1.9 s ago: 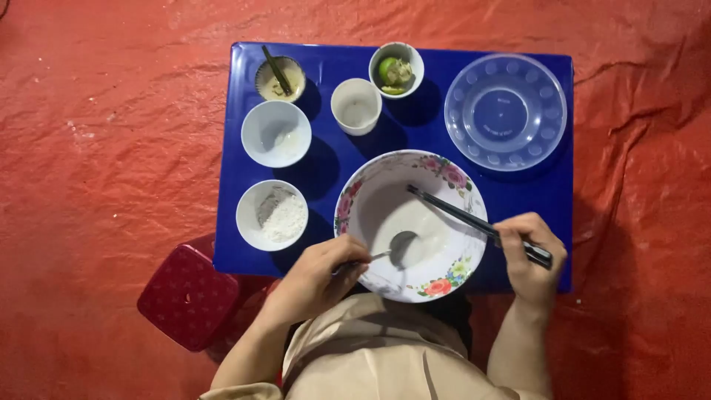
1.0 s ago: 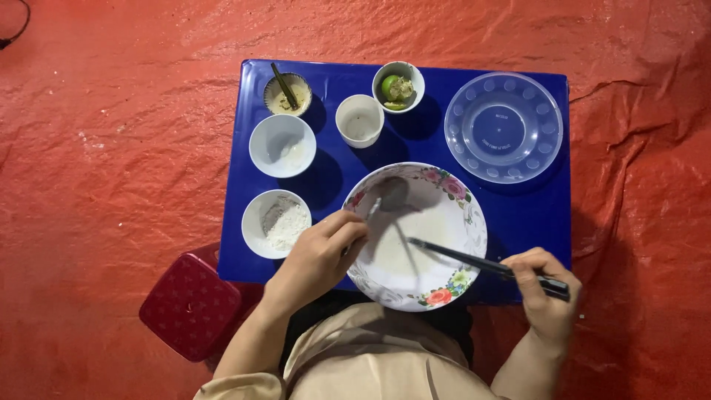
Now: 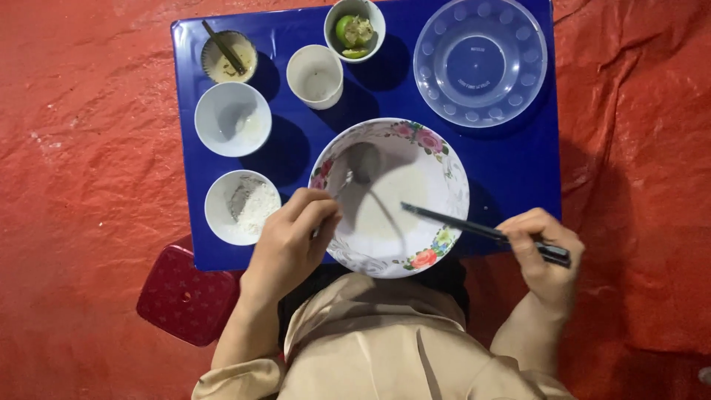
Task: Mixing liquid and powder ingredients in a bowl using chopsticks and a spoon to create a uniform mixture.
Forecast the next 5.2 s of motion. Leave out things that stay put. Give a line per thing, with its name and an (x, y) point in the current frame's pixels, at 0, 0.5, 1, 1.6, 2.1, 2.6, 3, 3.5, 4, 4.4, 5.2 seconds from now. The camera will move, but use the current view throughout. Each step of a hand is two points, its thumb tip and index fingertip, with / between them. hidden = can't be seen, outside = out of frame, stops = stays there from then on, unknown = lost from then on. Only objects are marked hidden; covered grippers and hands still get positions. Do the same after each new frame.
metal spoon: (342, 187) (354, 185) (374, 235) (376, 211) (358, 194) (362, 229) (369, 192) (344, 203) (337, 205) (341, 198) (340, 195)
pair of black chopsticks: (484, 231) (466, 228) (442, 190) (452, 238) (470, 231) (451, 201) (458, 241) (496, 235) (504, 238) (478, 234) (441, 228)
left hand: (335, 212)/(341, 214) (344, 215)/(351, 219) (359, 254)/(369, 256) (362, 227)/(370, 232) (342, 217)/(349, 220) (347, 255)/(348, 249) (363, 229)/(364, 222) (304, 265)/(316, 261) (300, 263)/(305, 262) (313, 258)/(317, 250) (318, 253)/(330, 251)
right hand: (508, 224)/(506, 239) (489, 219)/(488, 235) (467, 185)/(464, 199) (473, 230)/(471, 243) (491, 222)/(489, 238) (478, 201)/(473, 208) (479, 235)/(474, 246) (538, 234)/(530, 242) (581, 271)/(566, 263) (528, 275)/(518, 259) (470, 263)/(467, 253)

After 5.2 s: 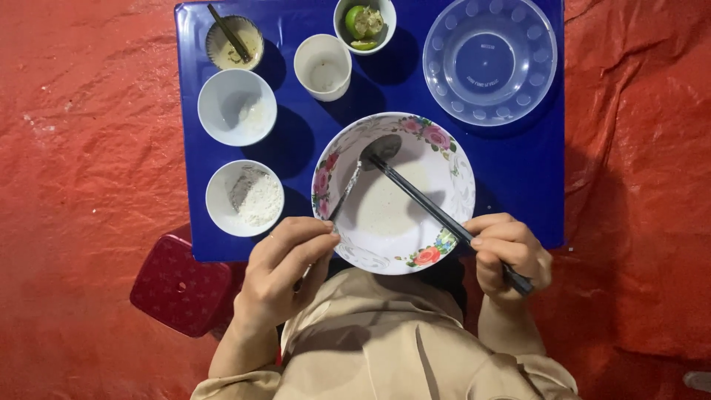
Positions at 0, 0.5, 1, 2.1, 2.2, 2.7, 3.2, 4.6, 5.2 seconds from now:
metal spoon: (350, 184) (342, 186) (347, 189) (352, 213) (357, 216) (340, 205) (337, 195) stops
pair of black chopsticks: (449, 222) (472, 222) (471, 220) (502, 232) (499, 232) (482, 221) (477, 213) (466, 214) (456, 216)
white plastic cup: (323, 67) (323, 67) (323, 67) (323, 67) (323, 67) (323, 67) (323, 67) (365, 108) (389, 118)
left hand: (326, 243)/(338, 242) (314, 241)/(328, 240) (318, 242)/(332, 242) (314, 321)/(329, 295) (325, 310)/(335, 292) (306, 222)/(313, 220) (252, 162)/(229, 126) (347, 143)/(391, 66) (379, 107)/(434, 87)
right hand: (478, 259)/(474, 248) (511, 260)/(500, 248) (515, 261)/(502, 248) (564, 236)/(541, 248) (559, 230)/(537, 244) (532, 205)/(511, 225) (525, 190)/(503, 214) (501, 191)/(483, 205) (496, 192)/(480, 209)

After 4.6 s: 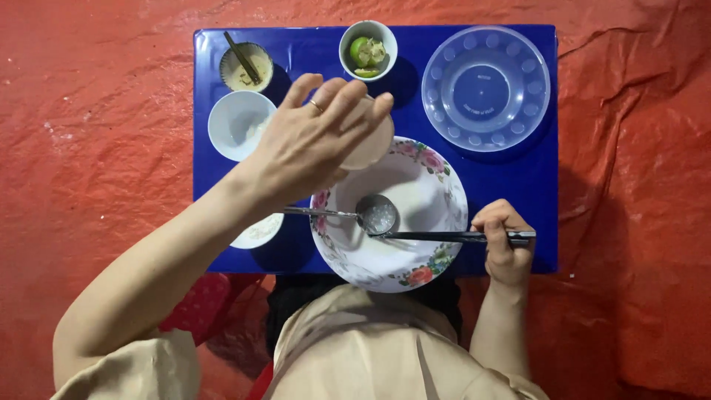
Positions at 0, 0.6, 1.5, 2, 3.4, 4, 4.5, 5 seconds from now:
pair of black chopsticks: (458, 237) (448, 238) (449, 238) (448, 238) (451, 240) (464, 246) (486, 233) (481, 245)
white plastic cup: (362, 133) (382, 145) (412, 175) (409, 175) (394, 147) (320, 95) stops
left hand: (346, 165)/(387, 97) (375, 134)/(423, 118) (417, 169)/(454, 162) (413, 181)/(452, 165) (397, 194)/(416, 101) (327, 124)/(326, 64) (277, 163)/(268, 91) (289, 210)/(301, 202)
right hand: (491, 216)/(475, 228) (487, 216)/(472, 232) (483, 215)/(470, 231) (481, 214)/(469, 229) (494, 226)/(470, 234) (505, 241)/(481, 248) (532, 236)/(508, 240) (522, 244)/(501, 250)

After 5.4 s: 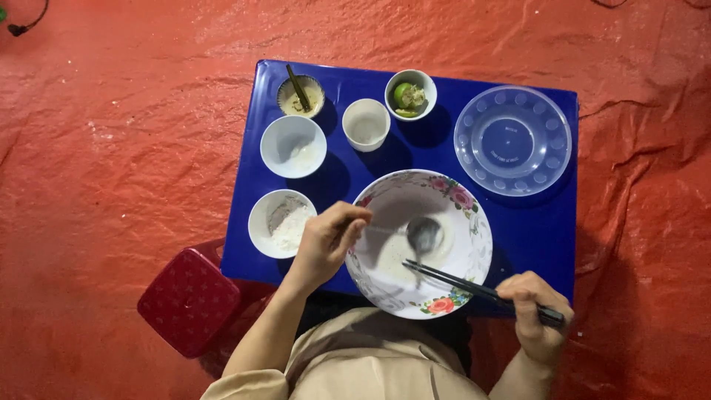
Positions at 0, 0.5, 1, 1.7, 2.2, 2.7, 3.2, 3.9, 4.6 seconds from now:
metal spoon: (383, 230) (357, 218) (374, 247) (382, 213) (390, 214) (378, 214) (409, 243) (387, 229) (384, 230)
pair of black chopsticks: (483, 291) (496, 288) (493, 265) (501, 283) (495, 281) (505, 269) (496, 251) (518, 276) (538, 282)
left hand: (363, 222)/(371, 218) (338, 218)/(343, 218) (359, 264)/(362, 259) (358, 231)/(365, 231) (370, 228)/(375, 230) (368, 239)/(366, 233) (386, 257)/(389, 254) (336, 310)/(345, 302) (335, 327)/(327, 326)
right hand: (519, 289)/(500, 298) (537, 279)/(515, 293) (527, 257)/(509, 271) (533, 276)/(519, 292) (523, 274)/(511, 290) (535, 266)/(523, 277) (522, 255)/(513, 261) (568, 283)/(542, 289) (638, 317)/(597, 311)

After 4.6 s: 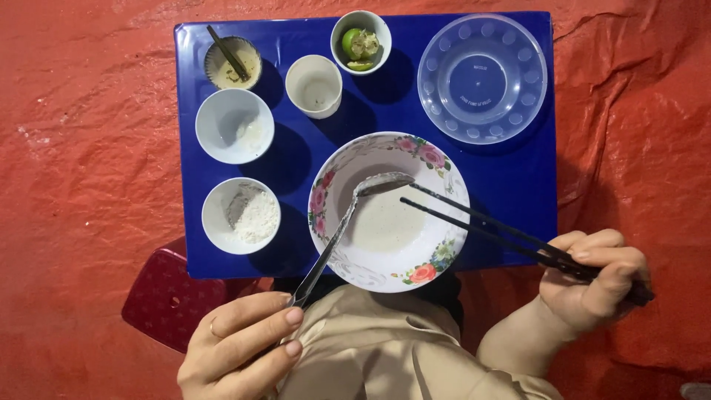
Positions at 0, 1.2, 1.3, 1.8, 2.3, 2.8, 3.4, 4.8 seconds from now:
metal spoon: (342, 224) (327, 231) (319, 233) (321, 233) (322, 248) (202, 275) (191, 254) (189, 255)
pair of black chopsticks: (522, 242) (499, 219) stops
left hand: (301, 344)/(293, 343) (291, 333)/(302, 315) (295, 320)/(298, 305) (276, 324)/(289, 316) (252, 303)/(263, 304) (18, 346)/(50, 322) (180, 277)/(181, 264) (166, 276)/(169, 267)
right hand: (629, 270)/(585, 263) (569, 220)/(541, 230) (565, 219)/(538, 228) (567, 216)/(539, 226) (565, 217)/(537, 225) (567, 219)/(543, 231) stops

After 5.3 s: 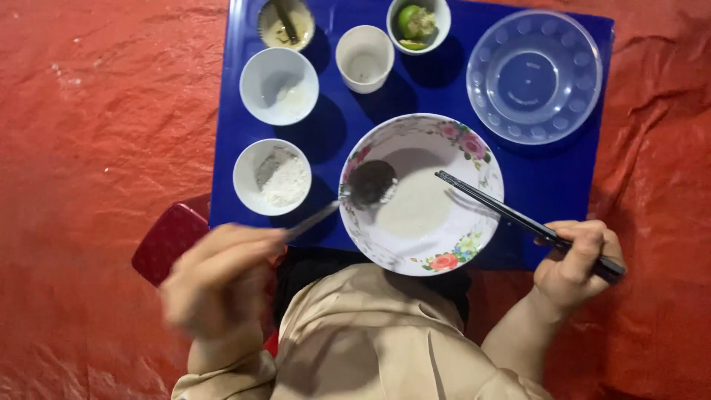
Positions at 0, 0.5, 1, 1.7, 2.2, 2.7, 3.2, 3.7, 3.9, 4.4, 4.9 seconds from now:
metal spoon: (324, 211) (391, 208) (370, 177) (377, 184) (398, 209) (396, 225) (370, 220) (364, 188) (395, 225) (360, 215) (388, 200)
pair of black chopsticks: (527, 221) (528, 231) (513, 242) (515, 243) (541, 241) (544, 235) (545, 233) (535, 228) (531, 225) (529, 224) (518, 232)
left hand: (253, 253)/(277, 248) (379, 227)/(384, 209) (346, 204)/(350, 202) (352, 208)/(356, 209) (375, 223)/(377, 223) (381, 232)/(382, 228) (349, 218)/(357, 218) (342, 201)/(348, 197) (373, 233)/(374, 231) (342, 219)/(347, 217) (373, 222)/(370, 222)
right hand: (593, 232)/(564, 240) (581, 235)/(552, 240) (551, 233)/(529, 247) (554, 237)/(534, 247) (608, 254)/(571, 256) (607, 243)/(572, 249) (604, 239)/(570, 242) (588, 231)/(558, 237) (584, 230)/(554, 234) (578, 223)/(548, 232) (567, 227)/(539, 239)

